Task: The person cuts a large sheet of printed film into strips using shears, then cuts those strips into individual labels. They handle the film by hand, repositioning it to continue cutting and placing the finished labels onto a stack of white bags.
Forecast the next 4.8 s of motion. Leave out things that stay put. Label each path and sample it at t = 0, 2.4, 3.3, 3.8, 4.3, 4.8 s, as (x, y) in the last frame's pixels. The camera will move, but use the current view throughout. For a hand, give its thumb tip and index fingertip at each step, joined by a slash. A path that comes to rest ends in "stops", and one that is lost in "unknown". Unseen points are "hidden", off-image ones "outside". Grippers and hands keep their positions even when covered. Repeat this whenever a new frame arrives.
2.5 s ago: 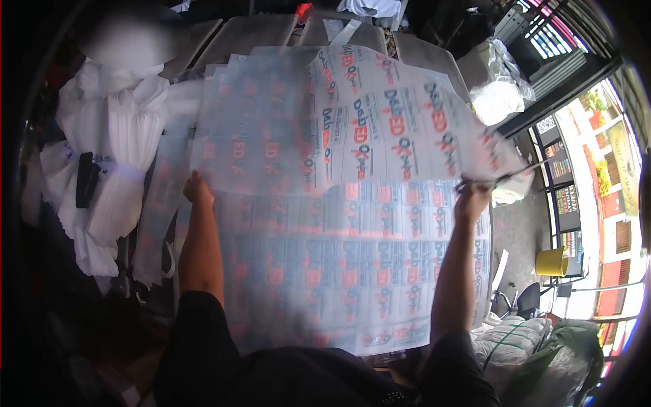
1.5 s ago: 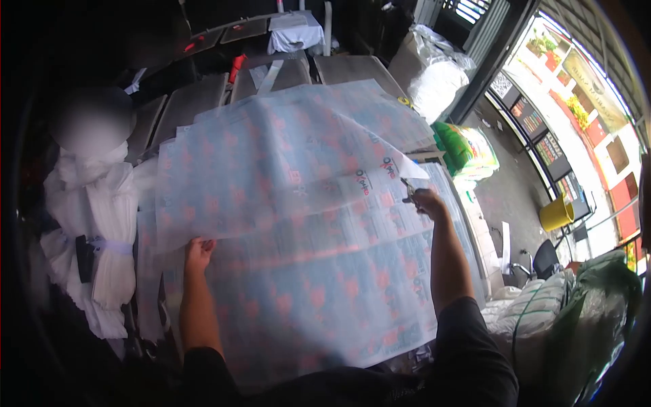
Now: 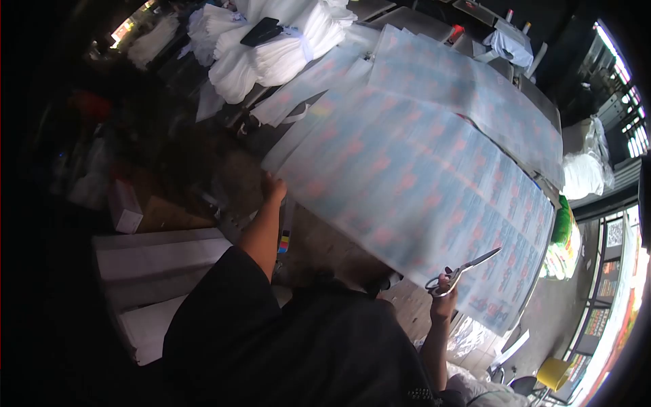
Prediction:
metal shears: (458, 273) (599, 235) (447, 256) (388, 285) (382, 254) (387, 252)
large printed film sheet: (392, 203) (459, 144) (412, 126) (411, 137) stops
left hand: (280, 175)/(270, 169) (242, 202)/(233, 187) (390, 205)/(392, 218) (399, 217)/(394, 221) (405, 218)/(403, 223) (410, 222)/(408, 228)
right hand: (444, 273)/(445, 266) (603, 214)/(605, 202) (432, 263)/(442, 266) (383, 295)/(375, 302) (384, 246)/(370, 255) (382, 246)/(372, 257)

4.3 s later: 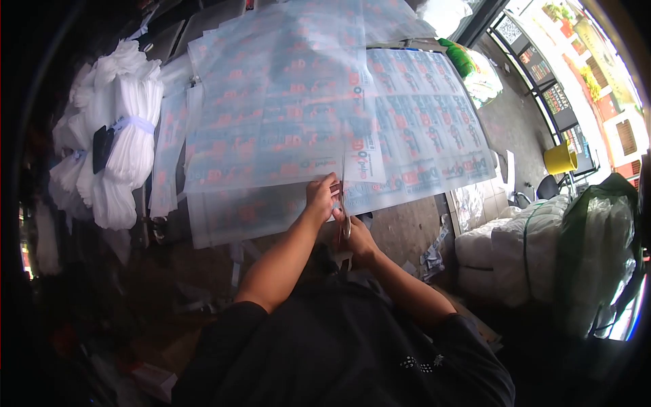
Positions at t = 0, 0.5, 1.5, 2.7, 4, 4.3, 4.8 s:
metal shears: (344, 216) (345, 210) (346, 183) (347, 129) (347, 55) (347, 45) (348, 29)
large printed film sheet: (280, 107) (280, 102) (279, 108) (292, 101) (296, 83) stops
left hand: (333, 171)/(335, 176) (339, 170)/(342, 176) (336, 189)/(339, 189) (331, 212)/(331, 208) (324, 218)/(322, 215) (318, 225)/(315, 214) (330, 230)/(321, 217)
right hand: (338, 209)/(337, 225) (337, 211)/(339, 225) (339, 182)/(341, 196) (341, 124)/(341, 141) (342, 48)/(341, 63) (342, 37)/(340, 51) (343, 23)/(342, 36)

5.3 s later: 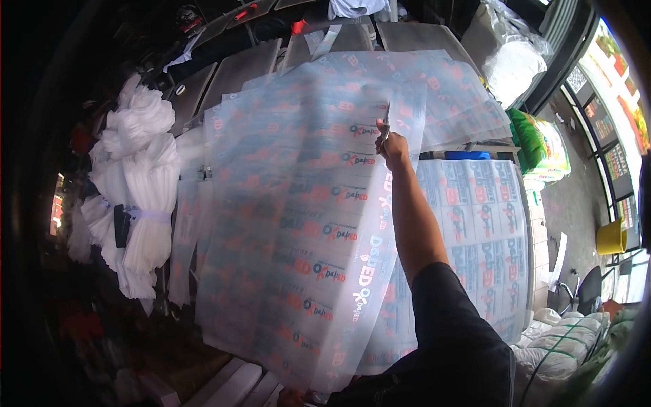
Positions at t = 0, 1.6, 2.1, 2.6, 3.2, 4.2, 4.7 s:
metal shears: (386, 127) (449, 108) (490, 316) (370, 382) (277, 378) (229, 351) (220, 333)
long printed film strip: hidden (396, 284) (360, 345) (305, 271) (308, 283) (321, 278) (374, 269)
left hand: (310, 383)/(302, 372) (298, 393)/(303, 380) outside (179, 308)/(180, 301) (183, 324)/(196, 316) (228, 322)/(229, 320) (217, 329)/(222, 327)
right hand: (379, 118)/(379, 135) (441, 100)/(439, 118) (477, 318)/(475, 323) (357, 390)/(367, 388) (278, 391)/(289, 389) (220, 354)/(234, 360) (216, 342)/(227, 344)

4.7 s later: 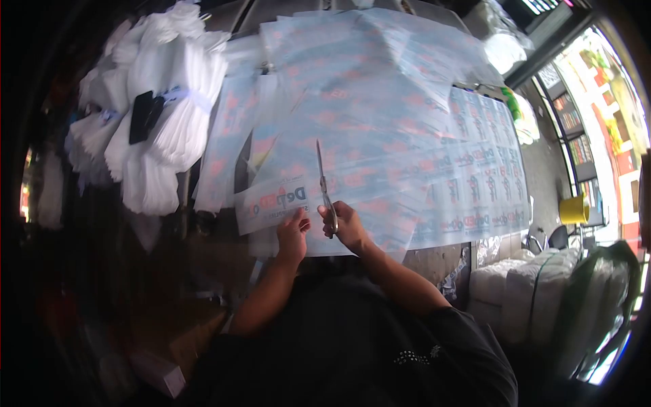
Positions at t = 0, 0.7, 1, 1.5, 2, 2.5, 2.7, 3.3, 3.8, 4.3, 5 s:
metal shears: (325, 193) (418, 230) (417, 221) (415, 211) (410, 202) (465, 208) (477, 217) (479, 204) (481, 204) (476, 200) (468, 202)
long printed film strip: (407, 171) (407, 171) (407, 171) (423, 165) (433, 166) (466, 162) (466, 162) (476, 156) (477, 157) (478, 158) (479, 165)
printed film label: (273, 203) (284, 195) (284, 195) (284, 195) (284, 195) hidden hidden hidden hidden hidden hidden
left hand: (301, 206)/(303, 207) (375, 212)/(372, 211) (392, 196)/(389, 182) (394, 187)/(397, 184) (399, 197)/(402, 192) (409, 207)/(409, 196) (430, 196)/(430, 184) (458, 183)/(459, 170) (456, 183)/(457, 167) (456, 177)/(459, 174) (453, 181)/(457, 179)
right hand: (321, 205)/(327, 213) (426, 239)/(423, 249) (426, 231)/(423, 242) (420, 219)/(419, 231) (413, 196)/(409, 210) (472, 218)/(468, 226) (482, 224)/(479, 232) (487, 211)/(482, 221) (494, 209)/(486, 221) (487, 206)/(482, 218) (476, 209)/(473, 222)

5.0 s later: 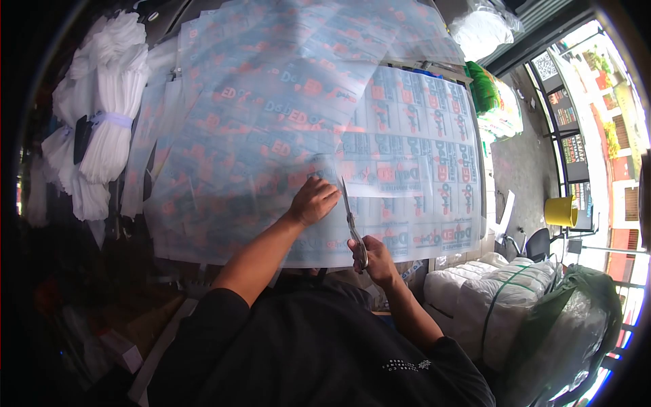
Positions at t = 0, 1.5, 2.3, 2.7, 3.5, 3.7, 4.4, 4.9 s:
metal shears: (351, 224) (409, 186) (453, 188) stops
left hand: (334, 195)/(338, 193) (363, 216)/(363, 195) (354, 198)/(341, 175) (360, 209)/(348, 187) (364, 214)/(344, 187) (364, 216)/(343, 188) (361, 219)/(345, 188) unknown
right hand: (351, 239)/(354, 251) (406, 208)/(414, 207) (451, 209)/(456, 208) (432, 197)/(443, 185) (406, 185)/(424, 174) (407, 183)/(424, 172) (408, 174)/(423, 161) (394, 185)/(416, 165)

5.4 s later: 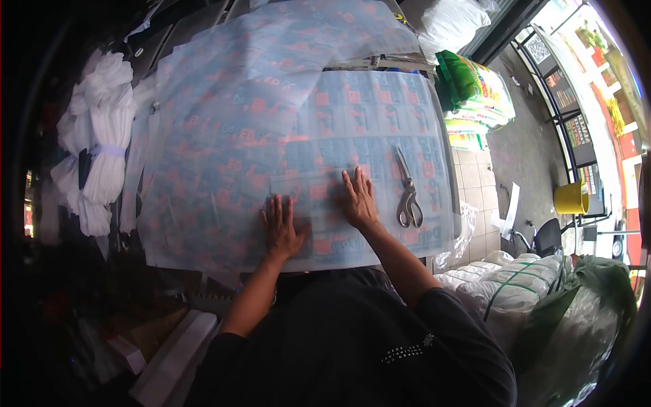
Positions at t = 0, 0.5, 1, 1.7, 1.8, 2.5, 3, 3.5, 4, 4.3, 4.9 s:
printed film label: (313, 191) (313, 191) (316, 191) (279, 205) (276, 206) (161, 234) (152, 222) (148, 225) (132, 227) (133, 230) (172, 229)
left hand: (310, 224)/(288, 196) (309, 224)/(287, 197) (306, 225)/(287, 196) (266, 210)/(230, 191) (240, 210)/(218, 192) (139, 245)/(141, 246) (137, 227)/(136, 228) (138, 223)/(129, 211) (111, 231)/(111, 226) (106, 232)/(105, 229) (121, 228)/(122, 222)
right hand: (337, 195)/(347, 168) (359, 180)/(361, 156) (357, 184)/(353, 164) (331, 186)/(321, 185) (317, 183)/(307, 181) (173, 218)/(176, 208) (166, 210)/(165, 194) (166, 221)/(163, 212) (168, 226)/(177, 208) (177, 230)/(184, 218) (220, 223)/(226, 214)

